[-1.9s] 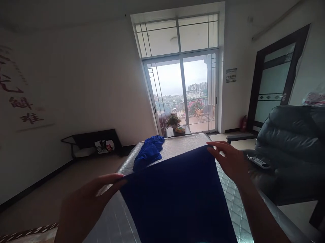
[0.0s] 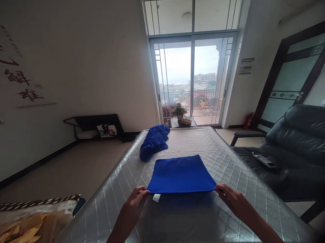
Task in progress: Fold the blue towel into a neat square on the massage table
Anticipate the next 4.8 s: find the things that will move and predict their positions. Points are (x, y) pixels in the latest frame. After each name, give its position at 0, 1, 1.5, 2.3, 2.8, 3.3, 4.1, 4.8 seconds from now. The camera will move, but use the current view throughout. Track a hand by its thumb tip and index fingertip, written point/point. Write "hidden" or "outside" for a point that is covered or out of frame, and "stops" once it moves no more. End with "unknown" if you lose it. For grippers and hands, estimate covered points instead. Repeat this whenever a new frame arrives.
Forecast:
square blue towel: (180, 175) (186, 146) (186, 175) (185, 181) stops
left hand: (148, 195)/(150, 193) (147, 137)/(149, 138) (160, 189)/(160, 193) (153, 203)/(156, 205) (152, 205)/(154, 203) (219, 195)/(217, 182) (167, 200)/(160, 186) (209, 178)/(204, 169)
right hand: (220, 191)/(215, 188) (226, 136)/(223, 134) (218, 192)/(214, 194) (219, 200)/(218, 205) (204, 191)/(207, 179) (208, 193)/(206, 180) (203, 180)/(205, 172) (204, 177)/(204, 168)

